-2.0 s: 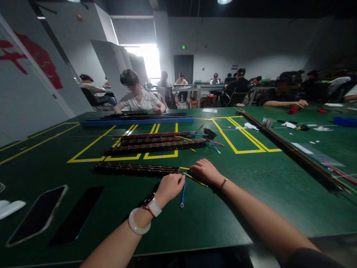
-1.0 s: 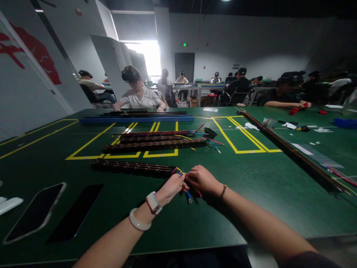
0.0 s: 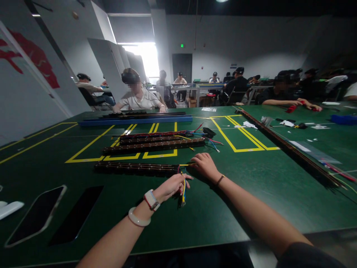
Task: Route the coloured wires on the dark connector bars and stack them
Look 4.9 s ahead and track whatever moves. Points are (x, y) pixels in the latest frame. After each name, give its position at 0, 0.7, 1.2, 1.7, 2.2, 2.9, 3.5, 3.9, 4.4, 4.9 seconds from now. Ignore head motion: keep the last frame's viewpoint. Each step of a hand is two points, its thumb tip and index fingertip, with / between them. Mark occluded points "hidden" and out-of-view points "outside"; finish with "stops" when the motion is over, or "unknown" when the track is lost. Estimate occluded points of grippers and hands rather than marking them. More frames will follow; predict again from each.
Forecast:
left hand: (188, 175)/(192, 179) (185, 172)/(190, 179) (189, 181)/(190, 181) (188, 181)/(190, 180) (186, 177)/(185, 184) (179, 170)/(177, 174) (176, 168)/(175, 167) (173, 168)/(170, 169) (187, 178)/(191, 166) (186, 179)/(183, 183)
right hand: (191, 166)/(192, 163) (190, 176)/(184, 175) (178, 169)/(179, 168) (167, 168)/(169, 166) (195, 166)/(196, 165) (196, 166)/(198, 166) (196, 167)/(197, 166) (196, 166)/(196, 167) (195, 167)/(195, 168) (191, 177)/(193, 170)

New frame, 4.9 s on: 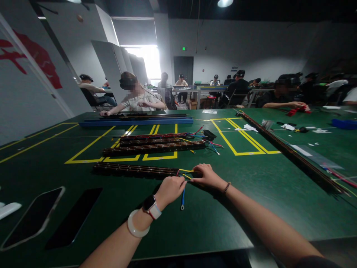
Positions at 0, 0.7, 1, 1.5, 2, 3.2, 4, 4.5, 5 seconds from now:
left hand: (185, 182)/(183, 186) (185, 180)/(184, 188) (186, 180)/(185, 187) (188, 180)/(190, 178) (189, 178)/(190, 180) (186, 176)/(191, 180) (189, 180)/(191, 180) (190, 182)/(191, 182) (185, 181)/(183, 187)
right hand: (191, 180)/(193, 173) (193, 176)/(192, 175) (193, 174)/(191, 174) (195, 177)/(190, 176) (192, 179)/(188, 179) (192, 179)/(187, 176) (175, 169)/(174, 169) (169, 171)/(167, 166) (195, 172)/(193, 171)

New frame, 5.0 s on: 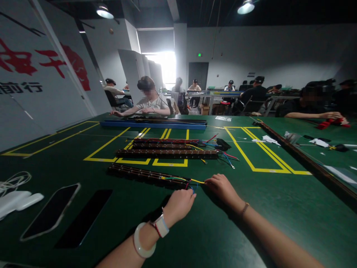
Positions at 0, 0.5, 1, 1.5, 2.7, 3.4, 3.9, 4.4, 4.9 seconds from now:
left hand: (196, 195)/(193, 202) (193, 191)/(190, 196) (186, 182)/(184, 183) (187, 182)/(185, 183) (197, 199)/(203, 196) (197, 196)/(194, 206) (200, 194)/(203, 198) (199, 189)/(198, 198) (202, 193)/(204, 200)
right hand: (206, 185)/(205, 184) (207, 184)/(207, 184) (206, 184)/(206, 185) (207, 184)/(207, 185) (206, 185)/(206, 186) (202, 194)/(204, 192) (203, 193)/(198, 193) (199, 199)/(194, 198) (204, 180)/(209, 182)

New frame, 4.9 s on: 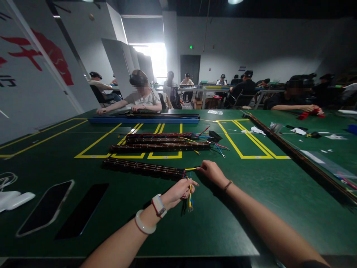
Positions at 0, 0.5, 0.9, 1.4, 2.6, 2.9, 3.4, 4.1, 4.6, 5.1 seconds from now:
left hand: (195, 179)/(197, 186) (191, 177)/(197, 181) (191, 176)/(195, 183) (194, 184)/(196, 183) (192, 182)/(188, 190) (192, 183)/(187, 188) (180, 171)/(178, 170) (188, 175)/(191, 164) (190, 180)/(192, 179) (194, 183)/(193, 188)
right hand: (197, 169)/(201, 170) (197, 180)/(193, 177) (196, 185)/(190, 183) (188, 171)/(186, 170) (200, 172)/(200, 173) (200, 169)/(200, 170) (201, 171)/(200, 172) (201, 171)/(200, 172) (199, 172)/(201, 173) (197, 180)/(198, 179)

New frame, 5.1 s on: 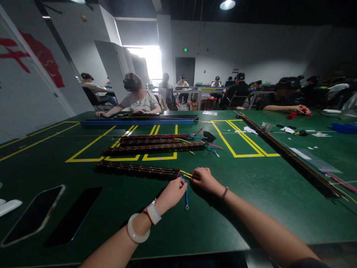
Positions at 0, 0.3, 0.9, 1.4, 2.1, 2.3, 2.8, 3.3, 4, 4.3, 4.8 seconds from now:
left hand: (188, 183)/(187, 188) (190, 181)/(192, 184) (187, 177)/(188, 182) (186, 177)/(188, 184) (189, 180)/(192, 185) (188, 180)/(193, 181) (187, 178)/(192, 180) (187, 182)/(191, 183) (188, 186)/(192, 190) (189, 185)/(191, 184) (187, 181)/(183, 191)
right hand: (192, 180)/(192, 179) (191, 181)/(189, 181) (187, 193)/(183, 186) (188, 189)/(191, 191) (196, 168)/(201, 171) (195, 167)/(200, 169) (190, 188)/(184, 187) (176, 170)/(175, 169) (168, 170)/(170, 172) (172, 171)/(171, 166) (196, 173)/(195, 173)

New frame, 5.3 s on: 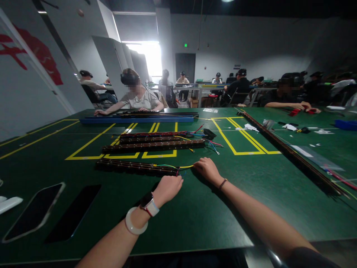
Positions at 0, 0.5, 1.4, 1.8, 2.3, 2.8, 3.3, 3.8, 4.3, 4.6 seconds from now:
left hand: (185, 181)/(180, 186) (175, 169)/(173, 169) (186, 182)/(191, 179) (184, 180)/(181, 187) (189, 180)/(188, 184) (188, 176)/(189, 182) (187, 176)/(187, 182) (189, 178)/(188, 182) (186, 177)/(189, 177) (184, 176)/(190, 176)
right hand: (194, 167)/(194, 167) (194, 169)/(194, 169) (195, 169)/(194, 169) (192, 173)/(194, 173) (193, 177)/(194, 179) (186, 184)/(188, 185) (187, 185)/(192, 185) (195, 169)/(198, 171) (190, 182)/(184, 180) (191, 182)/(184, 182)

